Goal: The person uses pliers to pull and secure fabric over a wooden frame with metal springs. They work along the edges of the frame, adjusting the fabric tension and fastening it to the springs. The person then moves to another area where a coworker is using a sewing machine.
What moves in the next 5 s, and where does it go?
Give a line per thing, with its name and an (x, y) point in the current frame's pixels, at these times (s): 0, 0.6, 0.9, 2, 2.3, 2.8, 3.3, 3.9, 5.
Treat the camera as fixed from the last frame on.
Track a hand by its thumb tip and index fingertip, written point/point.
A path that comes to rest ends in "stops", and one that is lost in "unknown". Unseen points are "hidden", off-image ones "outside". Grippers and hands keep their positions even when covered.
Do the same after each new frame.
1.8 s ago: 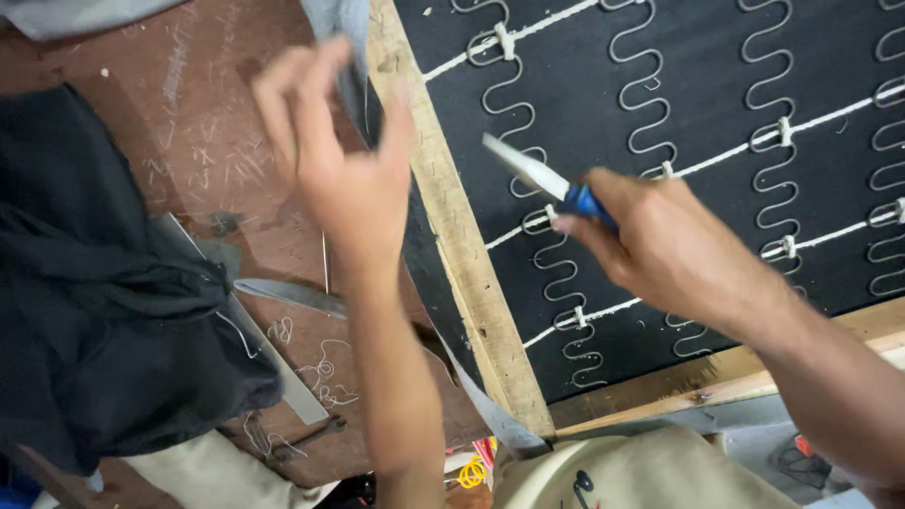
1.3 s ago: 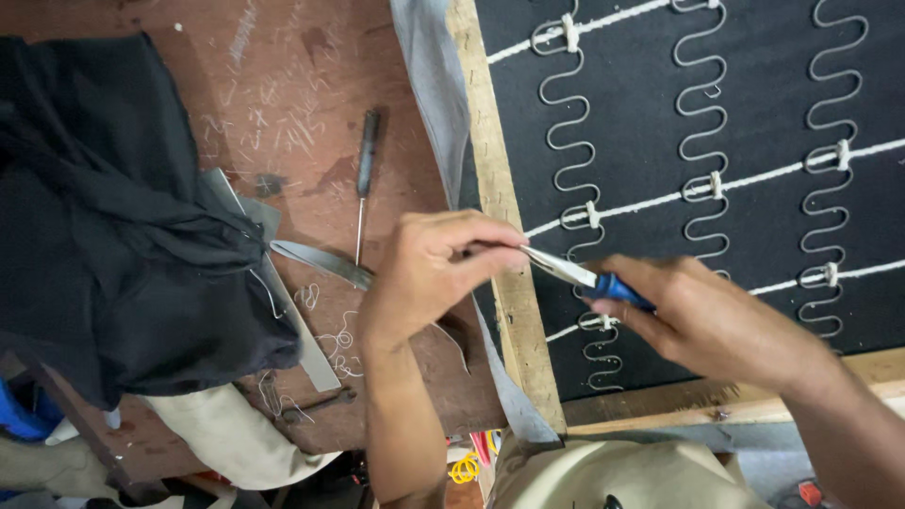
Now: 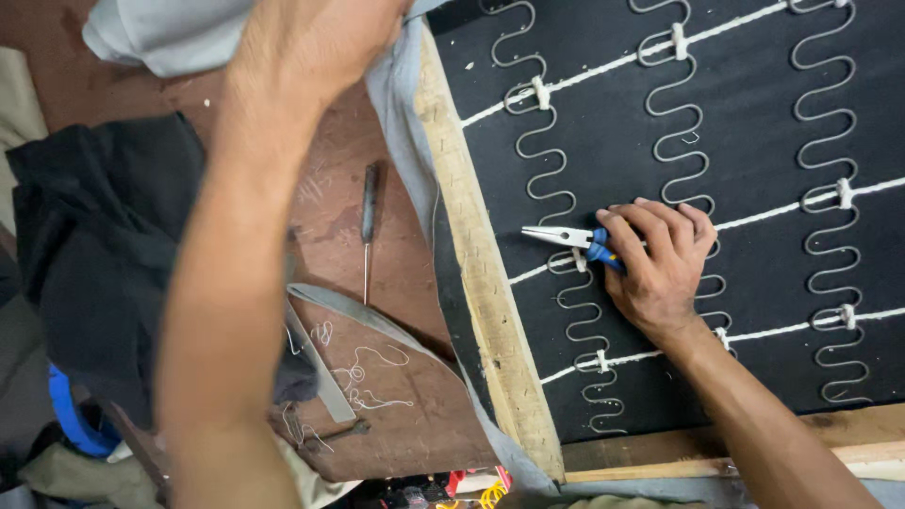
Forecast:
needle-nose pliers with blue and yellow handles: (588, 242) (587, 244) (585, 244) (595, 241) (596, 244) (587, 243) (589, 245) (650, 237) outside
left hand: (334, 23)/(323, 3) (611, 20)/(594, 12) (668, 3)/outside outside outside outside outside (593, 56)/(582, 33) outside
right hand: (614, 244)/(603, 213) (611, 246)/(604, 214) (608, 250)/(609, 215) (618, 245)/(608, 215) (616, 252)/(607, 218) (608, 248)/(611, 216) (609, 248)/(616, 220) (660, 251)/(673, 215) outside

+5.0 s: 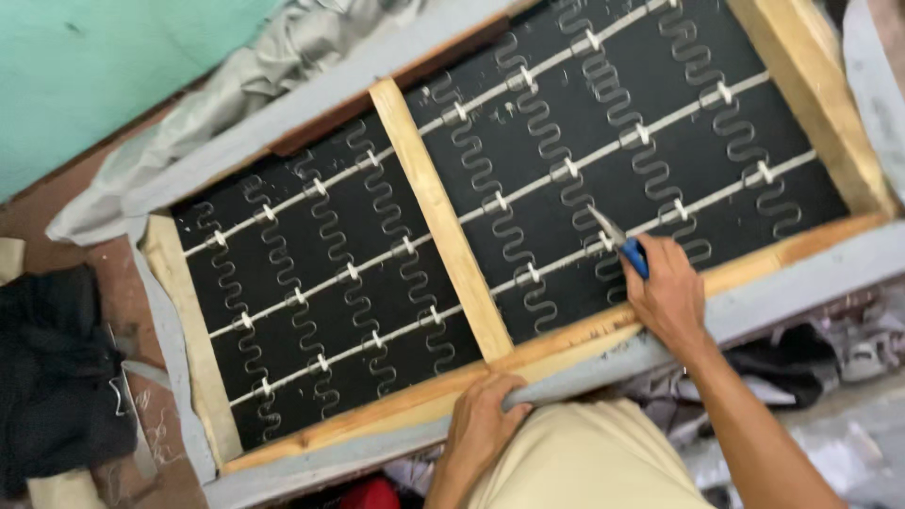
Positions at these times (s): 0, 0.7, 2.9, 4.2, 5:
needle-nose pliers with blue and yellow handles: (628, 247) (619, 251) (622, 247) (632, 177) outside
left hand: (526, 411)/(519, 386) (525, 288)/(516, 288) (685, 458)/(701, 451) (517, 96)/(514, 95) (544, 49)/(539, 49)
right hand: (624, 261)/(635, 240) (621, 264)/(633, 240) (621, 259)/(633, 239) (626, 188)/(618, 183) (597, 14)/(599, 9)

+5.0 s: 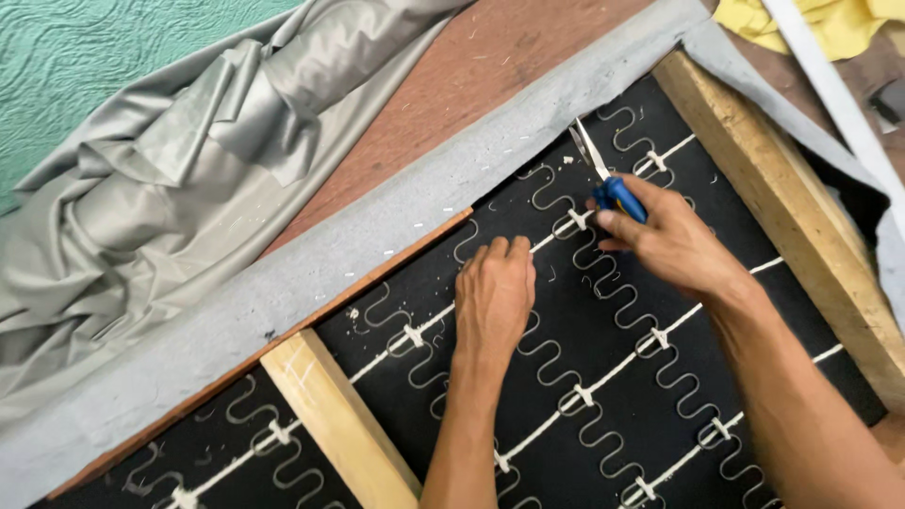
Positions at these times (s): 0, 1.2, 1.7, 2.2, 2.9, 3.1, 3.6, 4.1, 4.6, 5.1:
needle-nose pliers with blue and yellow handles: (607, 181) (562, 186) (573, 157) (553, 187) (548, 183) (545, 178) (572, 186) (554, 172) (561, 190) (524, 191)
left hand: (529, 257)/(521, 256) (543, 278)/(539, 270) (541, 274)/(539, 258) (542, 263)/(541, 256) (546, 262)/(545, 257) (547, 262)/(545, 257) (551, 275)/(550, 259) (555, 267)/(552, 260) (556, 270)/(556, 260) (564, 279)/(559, 265)
right hand: (599, 217)/(591, 198) (577, 178)/(552, 171) (576, 191)/(581, 156) (577, 172)/(547, 173) (555, 174)/(528, 175) (558, 186)/(520, 177) (563, 214)/(570, 214) (542, 189)/(532, 180) (564, 224)/(562, 183) (525, 204)/(511, 203)

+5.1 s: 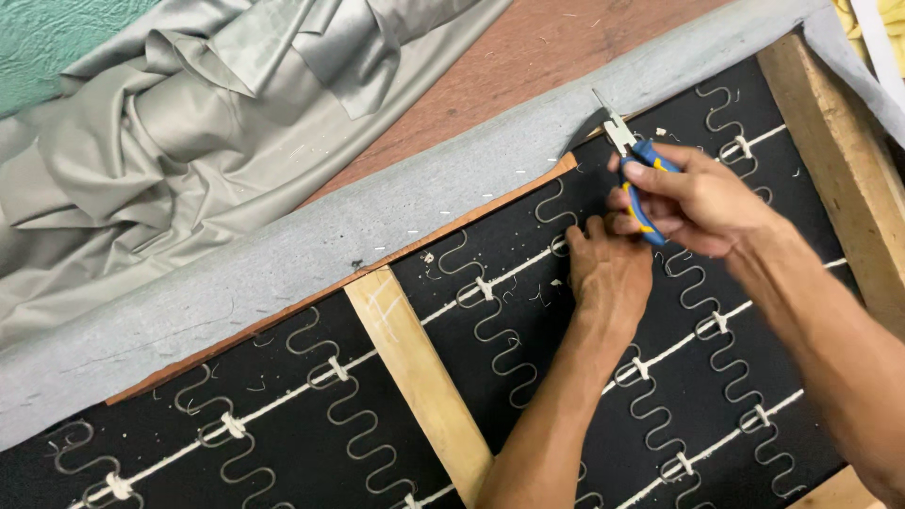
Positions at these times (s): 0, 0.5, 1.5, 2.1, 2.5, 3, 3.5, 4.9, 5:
needle-nose pliers with blue and yellow handles: (633, 156) (650, 154) (637, 173) (735, 188) (778, 221) outside outside (714, 279) (717, 279)
left hand: (636, 257)/(629, 242) (638, 251)/(636, 236) (638, 262)/(627, 248) (684, 284)/(652, 241) (700, 268)/(672, 255) (688, 272)/(671, 256) (675, 253)/(662, 252) (603, 153)/(598, 150) (608, 146)/(603, 146)
right hand: (633, 169)/(614, 167) (651, 187)/(648, 144) (645, 198)/(621, 165) (720, 203)/(712, 180) (770, 222)/(752, 218) outside outside (697, 288)/(708, 266) (696, 287)/(707, 266)

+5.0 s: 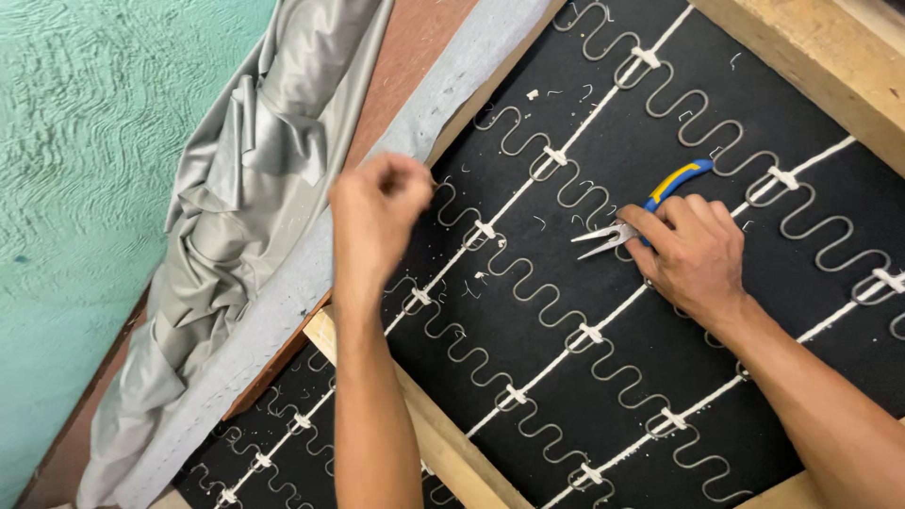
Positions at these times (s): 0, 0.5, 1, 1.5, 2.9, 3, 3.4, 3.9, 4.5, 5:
needle-nose pliers with blue and yellow handles: (642, 223) (638, 224) (638, 224) (637, 226) (642, 225) (644, 222) (570, 233) (503, 181) (493, 180) (468, 177)
left hand: (414, 172)/(415, 172) (430, 116)/(422, 110) (437, 122)/(431, 115) (392, 62)/outside (411, 167)/(404, 167) (409, 167)/(402, 169) (411, 170)/(402, 171) (410, 171)/(399, 172) (412, 165)/(405, 171) (415, 172)/(409, 175)
right hand: (626, 237)/(621, 216) (623, 239)/(618, 216) (626, 243)/(619, 216) (624, 243)/(619, 218) (626, 232)/(639, 188) (626, 231)/(638, 183) (559, 274)/(539, 247) (493, 220)/(489, 204) (521, 229)/(485, 175) (498, 206)/(457, 150)

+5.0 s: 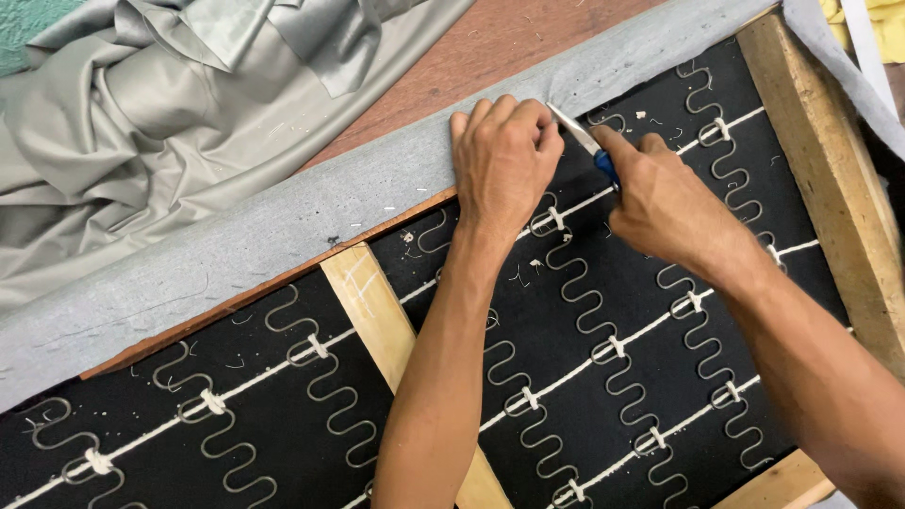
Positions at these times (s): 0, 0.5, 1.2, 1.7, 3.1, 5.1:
needle-nose pliers with blue and yellow handles: (600, 154) (580, 161) (602, 162) (561, 156) (548, 196) (567, 202)
left hand: (553, 124)/(542, 125) (520, 89)/(511, 89) (517, 98)/(512, 94) (514, 89)/(507, 86) (480, 68)/(475, 77) (532, 115)/(519, 121)
right hand: (626, 193)/(597, 123) (575, 160)/(554, 162) (585, 197)/(574, 160) (567, 194)/(578, 164) (559, 187)/(542, 192) (554, 197)/(537, 202)

